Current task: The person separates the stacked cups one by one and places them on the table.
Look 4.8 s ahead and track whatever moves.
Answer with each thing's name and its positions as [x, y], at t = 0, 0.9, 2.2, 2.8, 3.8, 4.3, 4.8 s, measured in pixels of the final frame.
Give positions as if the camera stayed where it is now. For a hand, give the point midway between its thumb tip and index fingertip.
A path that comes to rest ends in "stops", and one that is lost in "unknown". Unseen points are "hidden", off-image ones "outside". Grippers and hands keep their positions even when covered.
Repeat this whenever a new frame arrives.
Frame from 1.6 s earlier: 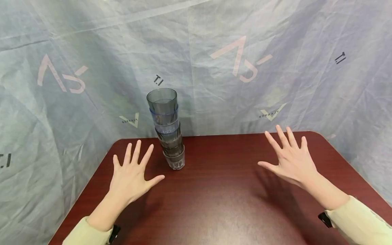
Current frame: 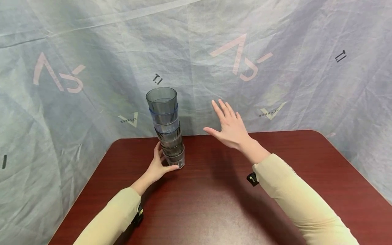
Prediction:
smoky gray plastic cup: [163, 105] [163, 105] [162, 104] [162, 102] [179, 83] [202, 99] [212, 123]
right hand: [209, 115] [190, 105] [166, 95] [167, 96] [187, 79] [210, 97] [217, 120]

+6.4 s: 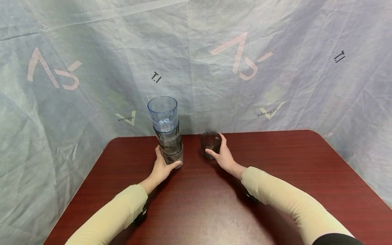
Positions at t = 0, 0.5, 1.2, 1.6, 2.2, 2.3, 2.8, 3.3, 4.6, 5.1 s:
blue plastic cup: [164, 114] [164, 114] [164, 114] [164, 114] [164, 114] [164, 114] [164, 114] [165, 110] [219, 107] [232, 124]
right hand: [214, 141] [218, 124] [204, 97] [186, 102] [168, 108] [167, 108] [167, 108] [168, 105] [222, 104] [236, 120]

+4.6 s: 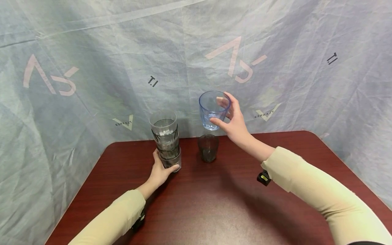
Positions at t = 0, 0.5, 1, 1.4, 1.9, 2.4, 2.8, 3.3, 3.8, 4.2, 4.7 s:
blue plastic cup: [214, 110] [227, 126] [233, 134] [234, 139] [232, 145] stops
right hand: [218, 106] [232, 122] [238, 132] [238, 137] [235, 142] [237, 142] [235, 126] [219, 111] [191, 113] [177, 117] [168, 122]

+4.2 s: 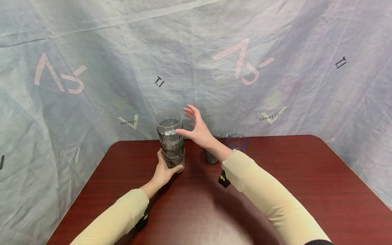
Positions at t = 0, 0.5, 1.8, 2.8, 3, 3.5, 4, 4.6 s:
clear plastic cup: [170, 126] [169, 126] [167, 126] [190, 114] [203, 113] [232, 119] [260, 127] [267, 137]
right hand: [182, 117] [173, 122] [171, 122] [195, 108] [208, 109] [239, 116] [265, 124] [273, 136]

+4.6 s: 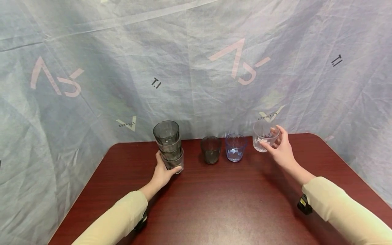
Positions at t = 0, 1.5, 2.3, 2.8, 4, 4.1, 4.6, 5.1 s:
clear plastic cup: [265, 137] [260, 147] stops
right hand: [271, 135] [266, 144] [254, 122] [214, 122] [172, 131] stops

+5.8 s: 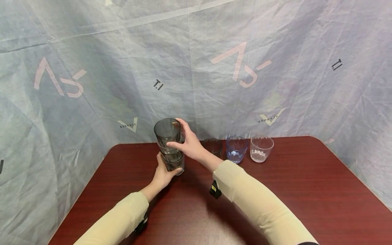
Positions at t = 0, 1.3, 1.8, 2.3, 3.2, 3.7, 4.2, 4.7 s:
smoky gray plastic cup: [168, 135] [206, 131] [218, 150] [221, 163] [215, 173] stops
right hand: [172, 131] [211, 129] [223, 147] [225, 161] [219, 170] [219, 170] [218, 148] [200, 133]

